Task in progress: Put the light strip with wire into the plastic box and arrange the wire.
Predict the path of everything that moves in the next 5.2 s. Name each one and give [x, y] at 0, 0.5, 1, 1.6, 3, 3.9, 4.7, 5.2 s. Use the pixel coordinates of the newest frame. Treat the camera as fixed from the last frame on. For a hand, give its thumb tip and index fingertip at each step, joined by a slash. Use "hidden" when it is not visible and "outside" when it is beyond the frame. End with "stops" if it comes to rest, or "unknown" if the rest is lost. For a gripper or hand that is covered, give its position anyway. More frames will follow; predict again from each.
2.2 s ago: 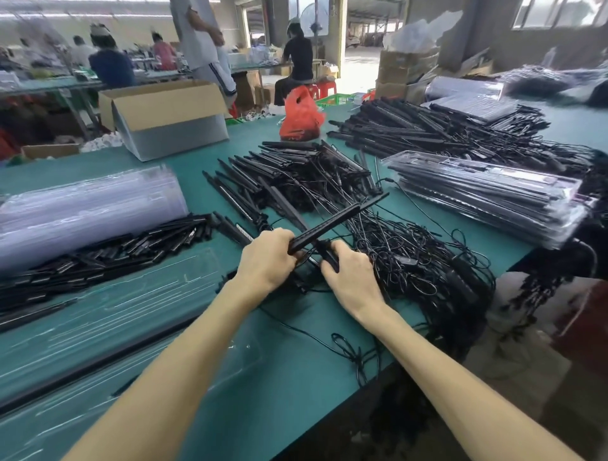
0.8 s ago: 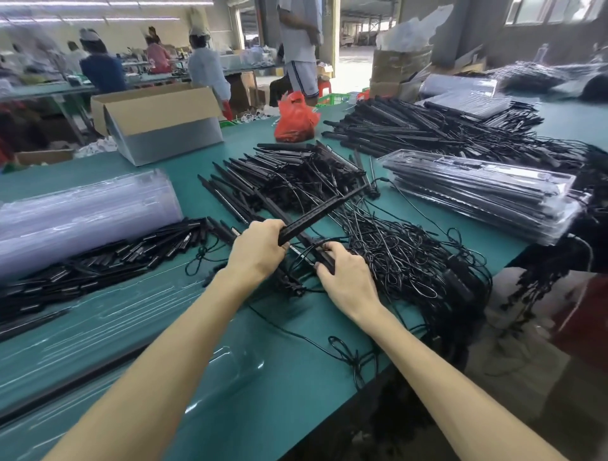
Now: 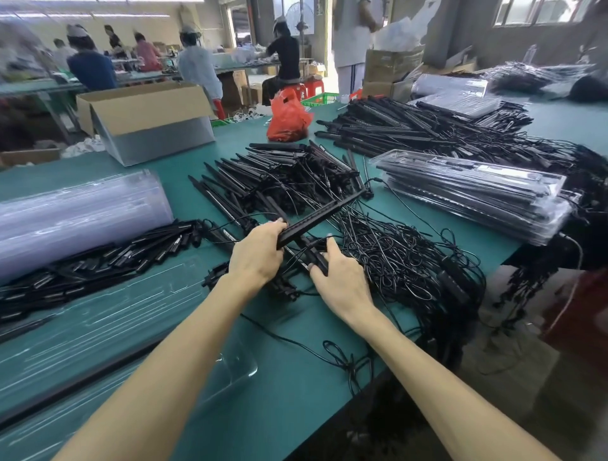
black multi-arm light strip with wire: [288, 235] [286, 234] [285, 245] [171, 207] [288, 231] [221, 188] [218, 220] [249, 252]
black multi-arm light strip with wire: [293, 235] [301, 230] [298, 227] [304, 227] [305, 223] [295, 208] [299, 227] [296, 231]
left hand: [276, 246]/[285, 223] [279, 244]/[284, 238] [287, 250]/[283, 244] [199, 210]/[199, 213] [296, 239]/[289, 246] [233, 191]/[231, 206] [225, 242]/[219, 242] [236, 262]/[231, 253]
right hand: [311, 261]/[328, 230] [319, 257]/[320, 243] [317, 257]/[319, 250] [319, 255]/[320, 250] [319, 254]/[320, 249] [317, 257]/[329, 222] [318, 262]/[328, 231] [317, 261]/[329, 231]

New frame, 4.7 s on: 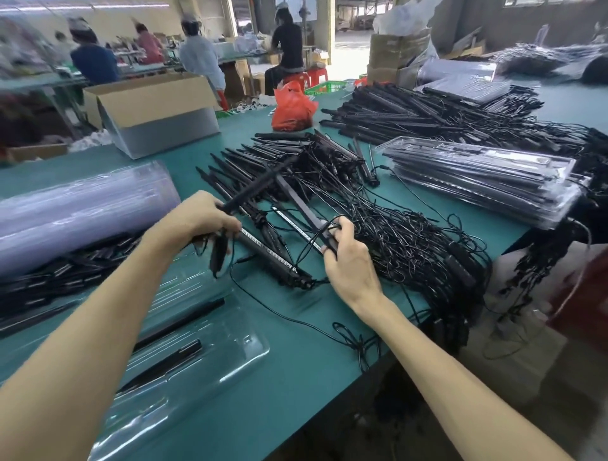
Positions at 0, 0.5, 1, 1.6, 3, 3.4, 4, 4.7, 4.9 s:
black multi-arm light strip with wire: [233, 204] [263, 236] [244, 248] [198, 281] stops
black multi-arm light strip with wire: [309, 214] [305, 217] [311, 215] [314, 196] [316, 194] [325, 195] [323, 197] [323, 207] [323, 208]
left hand: [237, 229]/[231, 229] [248, 249]/[243, 240] [307, 228]/[304, 224] [285, 199]/[281, 204] [309, 222]/[312, 197] [317, 228]/[324, 218] [265, 206]/[280, 195] [273, 227]/[281, 191] [299, 224]/[302, 209]
right hand: [328, 248]/[337, 218] [326, 247]/[338, 218] [328, 245]/[338, 219] [331, 242]/[339, 214] [326, 239]/[339, 207] [330, 240]/[339, 210] [335, 236]/[348, 208] [334, 241]/[341, 219] [335, 241]/[343, 218]

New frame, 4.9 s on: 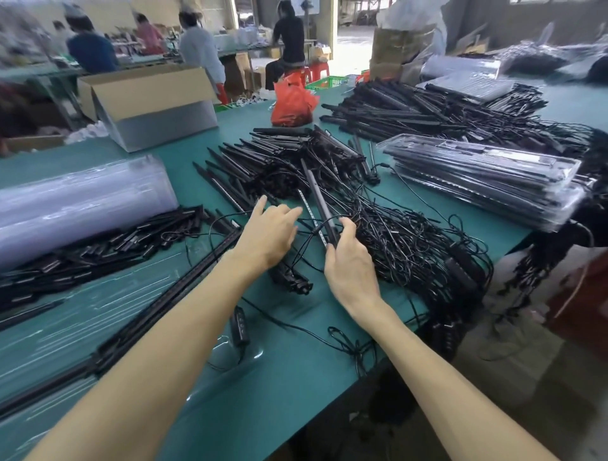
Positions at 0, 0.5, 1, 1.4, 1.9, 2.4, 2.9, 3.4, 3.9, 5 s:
black multi-arm light strip with wire: [176, 295] [189, 286] [154, 307] [13, 310] outside outside outside outside outside hidden
black multi-arm light strip with wire: [321, 206] [324, 207] [315, 208] [309, 210] [309, 223] stops
left hand: [296, 223]/[299, 207] [224, 207]/[222, 216] [208, 291]/[193, 274] [141, 253]/[141, 240] [45, 270]/[40, 244] outside [61, 312]/[50, 285] [39, 336]/[26, 294] [66, 312]/[31, 283] outside
right hand: [333, 241]/[342, 217] [334, 240]/[343, 219] [334, 233]/[340, 220] [283, 253]/[278, 249] [189, 288]/[197, 286] [168, 255]/[185, 254] [176, 285]/[208, 273] [181, 244]/[194, 223] [205, 260]/[187, 241] [107, 357]/[58, 337]

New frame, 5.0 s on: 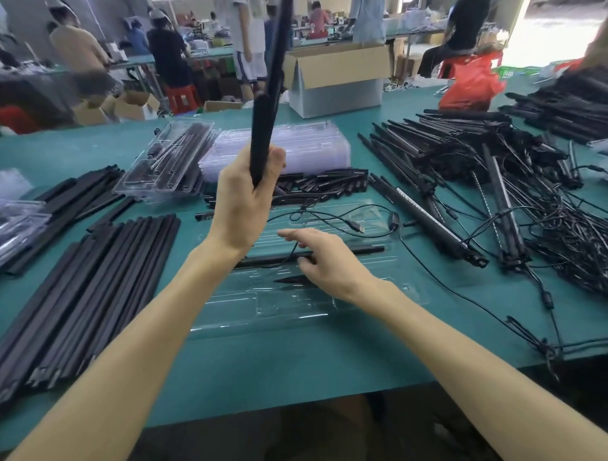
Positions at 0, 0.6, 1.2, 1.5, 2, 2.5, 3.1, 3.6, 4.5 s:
black multi-arm light strip with wire: [261, 138] [226, 117] [174, 139] [198, 166] [310, 169] [330, 222] [325, 213] [314, 211] [306, 183]
left hand: [278, 151]/[279, 167] [253, 102]/[264, 121] [199, 123]/[218, 143] [223, 158]/[232, 169] [331, 197]/[317, 164] [310, 235]/[313, 214] [278, 230]/[275, 225] [257, 218]/[256, 229] [243, 213]/[244, 225]
right hand: [308, 258]/[282, 232] [281, 257]/[278, 240] [347, 222]/[355, 198] [333, 224]/[328, 205] [304, 231]/[293, 224] [328, 225]/[314, 230] [325, 227]/[323, 227] [387, 199]/[382, 195] [347, 233]/[348, 193]

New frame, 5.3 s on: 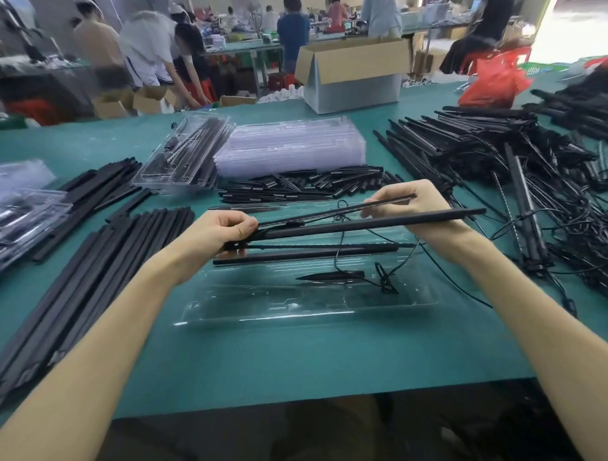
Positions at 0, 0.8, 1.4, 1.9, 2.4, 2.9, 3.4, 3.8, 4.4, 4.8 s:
black multi-arm light strip with wire: [337, 226] [318, 226] [296, 197] [281, 188] [283, 191] [286, 195] [301, 234] [306, 240] [332, 236] [324, 239]
left hand: [260, 222]/[259, 235] [244, 216]/[243, 231] [224, 201]/[227, 218] [217, 206]/[221, 224] [222, 211]/[227, 229] [227, 216]/[230, 229] [230, 228]/[226, 250] [245, 252]/[244, 253] [271, 248]/[266, 260] [261, 247]/[258, 254]
right hand: [361, 207]/[361, 210] [387, 210]/[380, 216] [402, 213]/[423, 218] [366, 268]/[385, 200] [371, 273]/[367, 257] [412, 259]/[409, 245] [354, 266]/[352, 251] [353, 252]/[368, 244] [341, 275]/[339, 248] [357, 258]/[353, 253]

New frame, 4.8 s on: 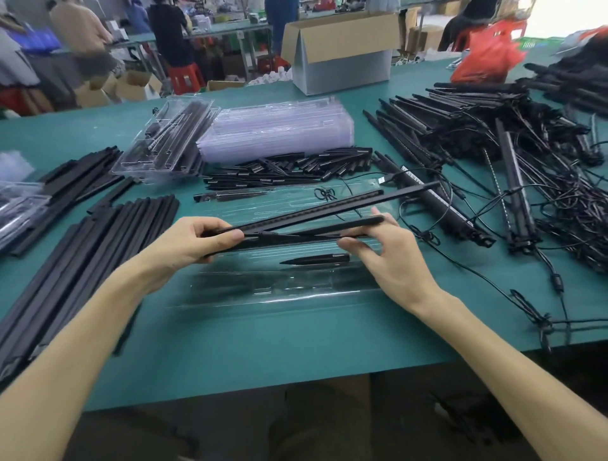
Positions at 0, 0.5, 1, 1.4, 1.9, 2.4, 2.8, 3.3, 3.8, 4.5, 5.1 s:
black multi-arm light strip with wire: [309, 222] [289, 227] [284, 239] [287, 247] [293, 243] [291, 246] [291, 248] [292, 250] [281, 240] stops
left hand: [243, 233]/[242, 240] [233, 233]/[216, 250] [230, 244]/[206, 256] [258, 262]/[254, 241] [300, 253]/[293, 234] [287, 255]/[280, 251] [287, 259]/[285, 246] [281, 258]/[286, 247] [270, 248]/[273, 233] [271, 244]/[268, 235] [270, 242]/[265, 235]
right hand: [343, 241]/[339, 236] [346, 236]/[359, 217] [355, 238]/[352, 235] [354, 242]/[351, 242] [358, 236]/[355, 234] [352, 239]/[349, 237] [351, 242]/[350, 240] [353, 247]/[353, 244] [357, 234]/[362, 221] [371, 219]/[376, 218] [384, 205]/[398, 211]

